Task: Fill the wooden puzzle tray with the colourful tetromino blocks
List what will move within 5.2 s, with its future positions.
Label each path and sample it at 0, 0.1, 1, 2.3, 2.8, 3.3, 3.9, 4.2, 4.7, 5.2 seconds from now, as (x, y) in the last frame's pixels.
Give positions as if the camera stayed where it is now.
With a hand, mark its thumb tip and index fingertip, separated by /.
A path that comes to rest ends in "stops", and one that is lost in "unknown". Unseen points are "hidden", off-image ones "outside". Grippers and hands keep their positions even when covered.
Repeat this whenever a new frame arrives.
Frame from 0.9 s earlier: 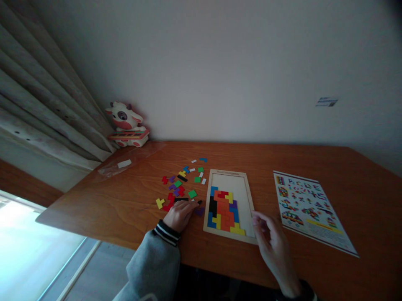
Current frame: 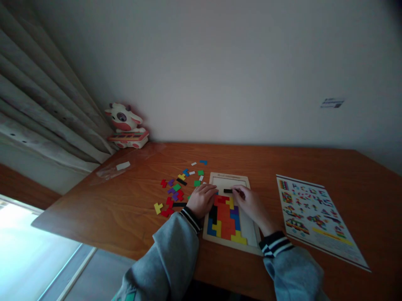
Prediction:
green square block: (190, 197) (190, 197) (190, 197) (190, 197) (190, 197) (190, 197) (190, 197) (192, 198) (204, 193) (236, 210)
left hand: (215, 195)/(221, 192) (216, 198)/(222, 195) (213, 201)/(223, 198) (180, 202)/(180, 188) (177, 200)/(178, 193) (181, 202)/(183, 195) (191, 197)/(193, 191) (195, 203)/(197, 195) (207, 196)/(204, 189) (229, 212)/(228, 202)
right hand: (233, 190)/(230, 188) (231, 191)/(228, 191) (234, 195)/(228, 189) (244, 189)/(243, 186) (247, 187)/(245, 185) (244, 182)/(243, 181) (245, 182)/(245, 180) (246, 182)/(245, 181) (239, 186)/(238, 185) (240, 210)/(234, 203)

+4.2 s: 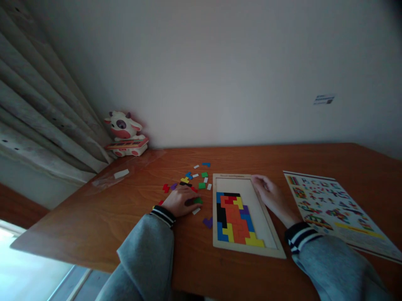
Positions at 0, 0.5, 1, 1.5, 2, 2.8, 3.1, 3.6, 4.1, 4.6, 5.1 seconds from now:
green square block: (198, 201) (211, 193) (248, 208) (264, 229) (264, 231) (267, 240) stops
purple T-shaped block: (189, 195) (189, 195) (189, 195) (189, 195) (189, 195) (189, 195) (189, 195) (189, 195) (189, 195) (191, 194) (237, 207)
left hand: (201, 205)/(203, 197) (215, 196)/(210, 189) (241, 211)/(238, 201) (234, 208)/(239, 206) (234, 208)/(238, 207) (224, 198)/(229, 196) (203, 185)/(205, 179) (182, 180)/(179, 179) (186, 188)/(188, 187) (193, 197)/(196, 191) (239, 210)/(243, 202)
right hand: (254, 179)/(252, 178) (248, 183)/(246, 182) (252, 209)/(245, 202) (269, 233)/(262, 227) (266, 235)/(262, 228) (252, 189)/(266, 209) (257, 187)/(263, 205) (257, 189)/(261, 205) (257, 189)/(261, 205) (257, 189)/(261, 204) (240, 207)/(237, 205)

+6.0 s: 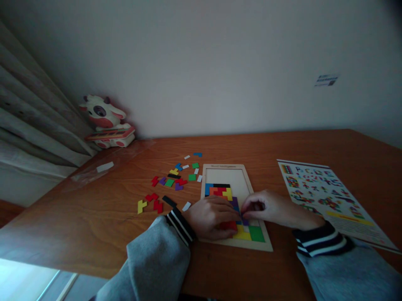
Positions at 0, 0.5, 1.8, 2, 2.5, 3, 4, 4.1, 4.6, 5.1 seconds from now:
yellow T-shaped block: (174, 172) (174, 172) (174, 172) (176, 173) (180, 174) (184, 172) (185, 172) (186, 172) (185, 172) (201, 179)
left hand: (238, 234)/(241, 222) (239, 233)/(242, 222) (211, 187)/(215, 180) (187, 177)/(188, 169) (182, 175)/(180, 172) (182, 173)/(182, 170) (186, 174)/(184, 167) (187, 173)/(186, 168) (185, 174)/(186, 173) (198, 175)/(198, 169)
right hand: (243, 217)/(244, 216) (241, 223)/(246, 211) (240, 190)/(244, 201) (240, 191)/(244, 200) (240, 191)/(245, 201) (240, 191)/(245, 200) (240, 191)/(245, 200) (240, 190)/(245, 200) (240, 192)/(241, 199) (240, 191)/(240, 196)

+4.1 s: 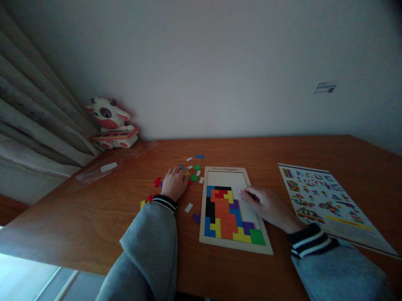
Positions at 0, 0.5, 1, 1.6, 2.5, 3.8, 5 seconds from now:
yellow T-shaped block: (188, 174) (187, 174) (203, 181) (231, 193) (251, 193) (257, 223) (257, 223)
left hand: (189, 175)/(188, 170) (187, 175)/(188, 175) (200, 177)/(201, 171) (230, 199)/(228, 190) (227, 199)/(231, 195) (223, 208)/(231, 205) (150, 210)/(152, 193)
right hand: (241, 193)/(246, 203) (241, 194)/(243, 201) (241, 193)/(242, 199) (237, 197)/(234, 199) (254, 189)/(249, 187) (255, 204)/(254, 206) (255, 200)/(253, 200)

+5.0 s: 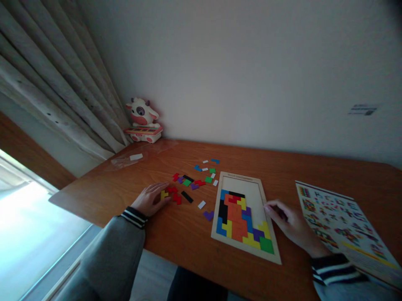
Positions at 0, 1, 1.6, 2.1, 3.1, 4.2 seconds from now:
red Z-shaped block: (177, 198) (180, 206) (241, 209) (253, 210) (255, 220) (257, 223)
left hand: (169, 198)/(171, 185) (183, 211)/(186, 202) (249, 221)/(250, 204) (254, 225)/(256, 204) (248, 224)/(250, 214) (195, 187)/(199, 182)
right hand: (266, 209)/(264, 210) (266, 210)/(263, 207) (251, 201)/(242, 196) (255, 207)/(249, 199) (256, 215)/(256, 216) (260, 214)/(259, 213)

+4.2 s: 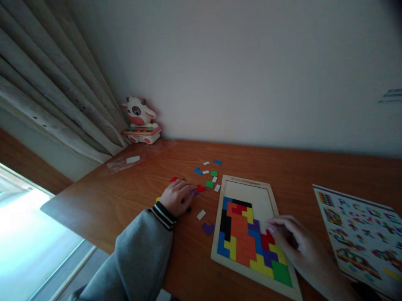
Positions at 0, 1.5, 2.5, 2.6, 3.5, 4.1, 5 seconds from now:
red Z-shaped block: hidden (177, 195) hidden hidden (168, 181) (243, 221) (244, 213)
red Z-shaped block: (173, 180) (173, 180) (173, 182) (173, 181) (176, 180) (261, 218) (270, 208)
left hand: (193, 194)/(198, 188) (178, 203)/(180, 192) (176, 186)/(178, 180) (175, 185)/(177, 180) (178, 185)/(178, 175) (266, 233)/(269, 219) (253, 223)/(255, 210)
right hand: (271, 229)/(269, 226) (272, 231)/(271, 226) (273, 234)/(271, 227) (273, 233)/(271, 226) (272, 232)/(272, 226) (272, 224)/(264, 212) (270, 214)/(266, 205)

